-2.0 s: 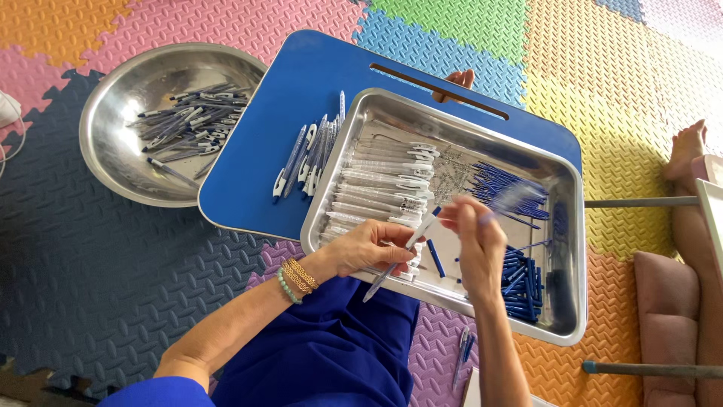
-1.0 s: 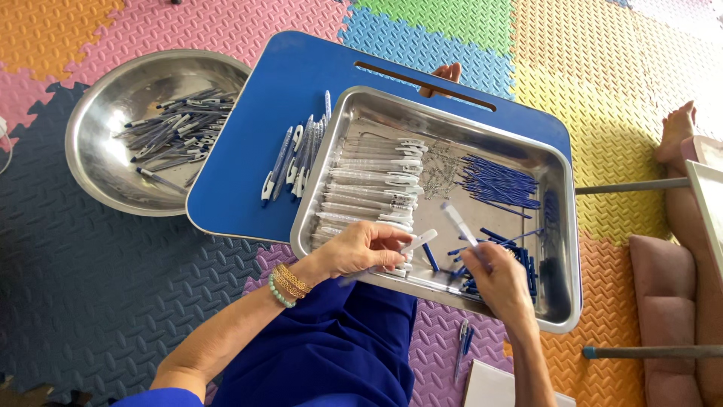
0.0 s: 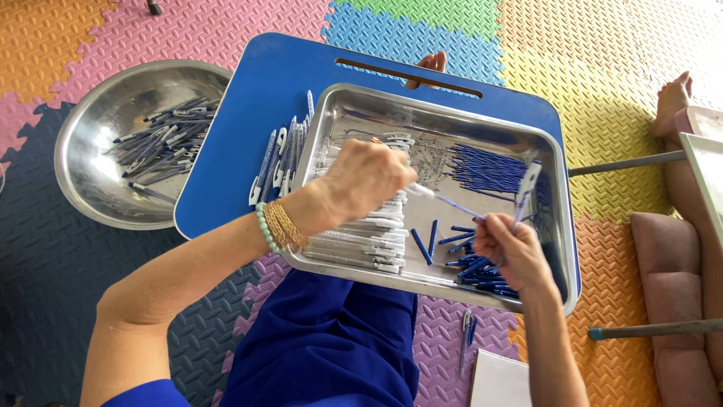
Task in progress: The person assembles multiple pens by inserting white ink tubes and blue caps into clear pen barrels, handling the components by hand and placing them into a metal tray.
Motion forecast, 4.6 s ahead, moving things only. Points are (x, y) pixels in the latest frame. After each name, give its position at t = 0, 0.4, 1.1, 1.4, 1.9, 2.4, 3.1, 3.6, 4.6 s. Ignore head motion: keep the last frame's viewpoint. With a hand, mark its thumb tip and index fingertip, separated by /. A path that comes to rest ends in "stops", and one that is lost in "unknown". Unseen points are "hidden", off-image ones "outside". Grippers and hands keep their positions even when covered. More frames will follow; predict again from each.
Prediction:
retractable pen with white clip: (522, 203) (536, 187) (515, 169) (509, 180) (505, 179) (475, 222) (465, 202) (481, 240) (469, 245)
clear pen with white clip: (390, 181) (382, 149) hidden hidden hidden hidden hidden hidden hidden
clear pen with white clip: (263, 168) (263, 168) (263, 168) (263, 168) (258, 173) (254, 136) (381, 242) (378, 242) (382, 251)
thin blue ink refill: (458, 206) (488, 194) (488, 195) (487, 197) stops
left hand: (382, 178)/(393, 184) (382, 149)/(389, 157) (350, 155)/(360, 145) (263, 140)/(263, 124) (266, 160)/(268, 150) (270, 142)/(259, 119) (362, 256)/(384, 213) (386, 239)/(402, 219) (392, 249)/(410, 223)
right hand: (492, 219)/(479, 223) (511, 192)/(503, 196) (514, 179)/(508, 189) (513, 189)/(512, 185) (493, 191)/(489, 194) (450, 219)/(420, 235) (437, 211)/(425, 222) (437, 218)/(425, 236) (411, 230)/(416, 227)

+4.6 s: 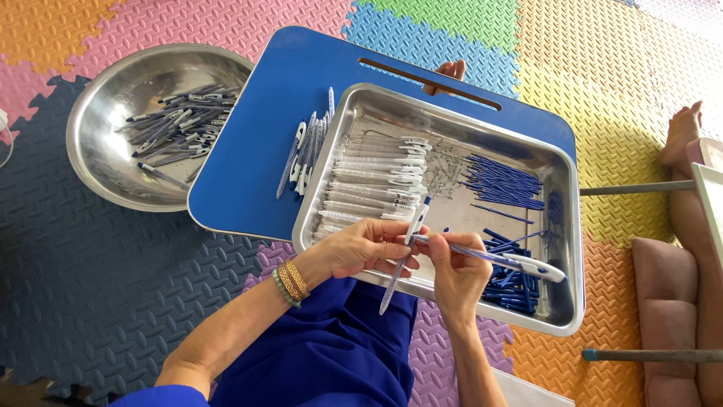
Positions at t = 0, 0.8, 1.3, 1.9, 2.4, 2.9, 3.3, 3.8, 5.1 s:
retractable pen with white clip: (488, 257) (488, 275) (528, 237) (555, 188) (479, 230) (510, 207) (592, 191) (587, 188) (611, 227)
clear pen with white clip: (404, 256) (405, 258) (404, 260) (401, 272) (401, 274) (400, 273) (401, 191) (406, 150) hidden
blue pen plunger: hidden hidden (436, 213) (498, 211) (458, 276) (449, 266) stops
thin blue ink refill: hidden hidden hidden (458, 231) (455, 232) (460, 231) (535, 194) (526, 192) hidden
left hand: (411, 254)/(429, 230) (415, 259)/(425, 232) (412, 260)/(425, 239) (409, 274)/(425, 252) (411, 273)/(428, 254) (412, 272)/(427, 254) (413, 200)/(414, 204) (407, 152)/(415, 159) (294, 147)/(279, 149)
right hand: (430, 236)/(435, 234) (420, 244)/(431, 248) (474, 220)/(452, 225) (536, 190)/(520, 202) (476, 253)/(476, 259) (479, 221)/(467, 230) (569, 190)/(557, 193) (563, 188)/(549, 190) (575, 220)/(560, 223)

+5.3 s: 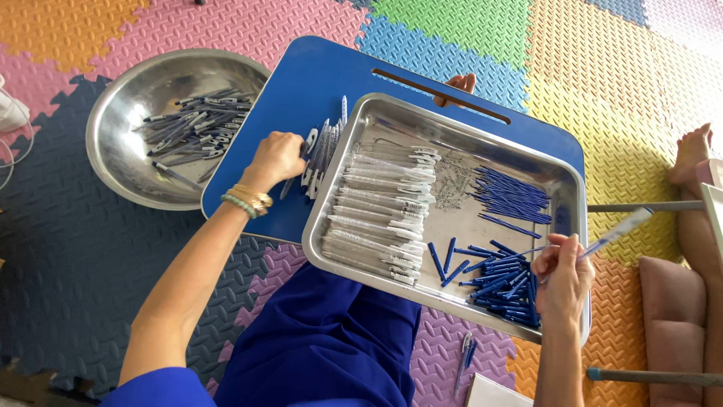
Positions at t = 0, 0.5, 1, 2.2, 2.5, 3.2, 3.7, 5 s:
retractable pen with white clip: (596, 245) (571, 278) (501, 258) (438, 311) (512, 263) (520, 181) (508, 229) (588, 208)
clear pen with white clip: (298, 164) (330, 154) (407, 258) (401, 257) (402, 258) (402, 273) stops
blue pen plunger: hidden hidden (429, 207) (426, 208) (430, 210) (466, 219) (477, 269) hidden
thin blue ink refill: hidden hidden hidden hidden hidden hidden (457, 229) (535, 222)
left hand: (292, 159)/(294, 160) (335, 151)/(336, 134) (411, 256)/(426, 236) (415, 255)/(422, 232) (412, 256)/(424, 233) (412, 273)/(429, 249) (414, 274)/(431, 255) (414, 274)/(428, 258)
right hand: (572, 235)/(547, 239) (529, 249)/(511, 259) (443, 245)/(449, 242) (412, 253)/(409, 257) (452, 236)/(441, 245) (496, 193)/(480, 208) (496, 249)/(485, 259) (573, 210)/(575, 210)

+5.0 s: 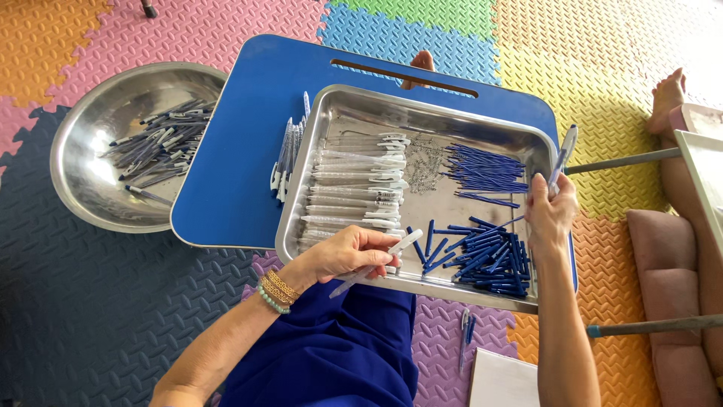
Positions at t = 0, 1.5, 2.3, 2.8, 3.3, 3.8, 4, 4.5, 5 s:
retractable pen with white clip: (558, 170) (464, 162) (482, 163) (507, 158) (513, 154) (510, 154) (509, 157) (502, 160) (413, 190)
clear pen with white clip: (376, 262) (407, 158) (410, 187) (412, 173) (387, 136) hidden hidden hidden hidden
clear pen with white clip: hidden hidden hidden hidden hidden hidden hidden (262, 146) (365, 204)
left hand: (391, 260)/(405, 243) (419, 165)/(416, 172) (419, 192)/(415, 206) (415, 183)/(409, 187) (386, 136)/(391, 144) (355, 126)/(369, 124) (290, 123)/(289, 120) (266, 144)/(263, 144) (370, 208)/(374, 202)
right hand: (543, 173)/(546, 173) (448, 162)/(436, 166) (464, 170)/(453, 171) (487, 163)/(476, 163) (490, 161)/(480, 160) (488, 161)/(478, 161) (489, 162)/(479, 163) (484, 165)/(472, 165) (404, 193)/(383, 193)

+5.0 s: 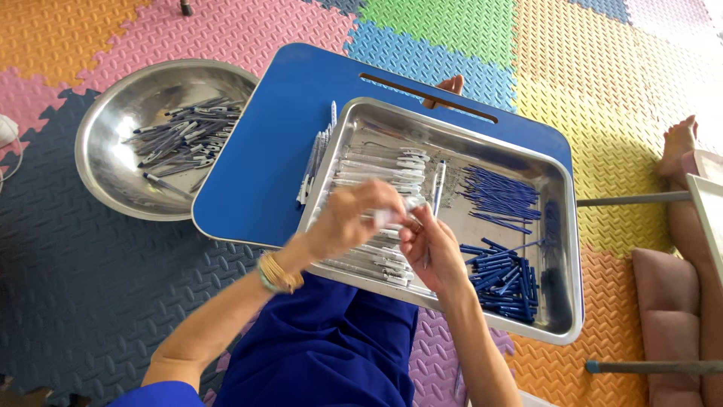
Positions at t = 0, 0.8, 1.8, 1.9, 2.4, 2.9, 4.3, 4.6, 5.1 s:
retractable pen with white clip: (436, 206) (502, 246) (492, 254) (493, 256) (439, 315) (484, 218) (531, 198) (560, 193) (547, 185)
clear pen with white clip: (390, 215) (403, 253) (405, 257) (407, 257) (404, 258) (403, 273) (392, 265) (401, 199) hidden
blue pen plunger: hidden (428, 206) (431, 209) (433, 211) (432, 209) (449, 230) hidden hidden hidden
thin blue ink refill: hidden hidden hidden hidden hidden hidden (470, 230) (503, 205) (493, 199)
left hand: (397, 219)/(404, 214) (410, 254)/(422, 234) (412, 259)/(424, 238) (414, 259)/(425, 239) (415, 255)/(423, 240) (417, 268)/(433, 253) (408, 265)/(427, 249) (417, 207)/(421, 207) (392, 190)/(406, 179)
right hand: (427, 208)/(406, 206) (488, 230)/(451, 246) (430, 245)/(439, 243) (431, 246)/(439, 243) (411, 260)/(413, 265) (450, 226)/(437, 226) (509, 212)/(500, 217) (537, 198)/(528, 201) (525, 193)/(517, 195)

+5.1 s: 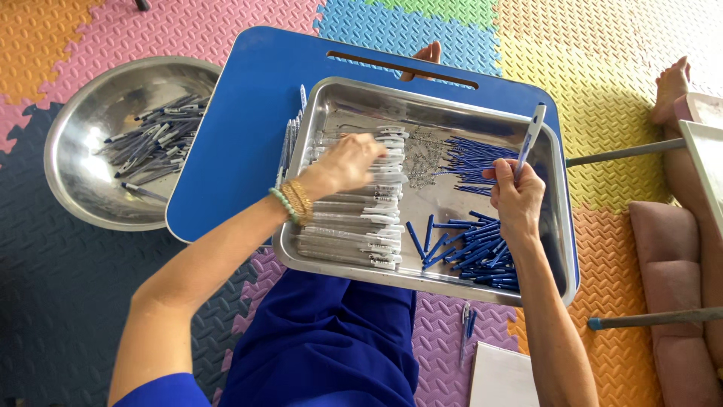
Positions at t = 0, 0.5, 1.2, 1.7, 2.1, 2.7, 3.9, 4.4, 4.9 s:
retractable pen with white clip: (525, 149) (559, 158) (556, 176) (547, 189) (496, 197) (458, 175) (477, 239) (477, 242) (429, 294)
clear pen with white clip: hidden hidden (287, 148) (253, 159) (237, 118) (393, 241) (386, 240) stops
thin blue ink refill: (472, 171) (500, 173) hidden hidden hidden hidden hidden hidden hidden
left hand: (367, 173)/(381, 160) (422, 172)/(426, 173) (296, 145)/(280, 149) (261, 146)/(257, 147) (261, 123)/(250, 111) (368, 243)/(384, 222) (396, 248)/(406, 221) (401, 245)/(410, 219) (402, 239)/(407, 217)
right hand: (503, 160)/(496, 164) (536, 164)/(526, 167) (537, 182)/(524, 183) (541, 189)/(514, 187) (489, 202)/(458, 205) (441, 189)/(423, 191) (416, 230)/(424, 226) (414, 232)/(423, 225) (394, 239)/(392, 242)

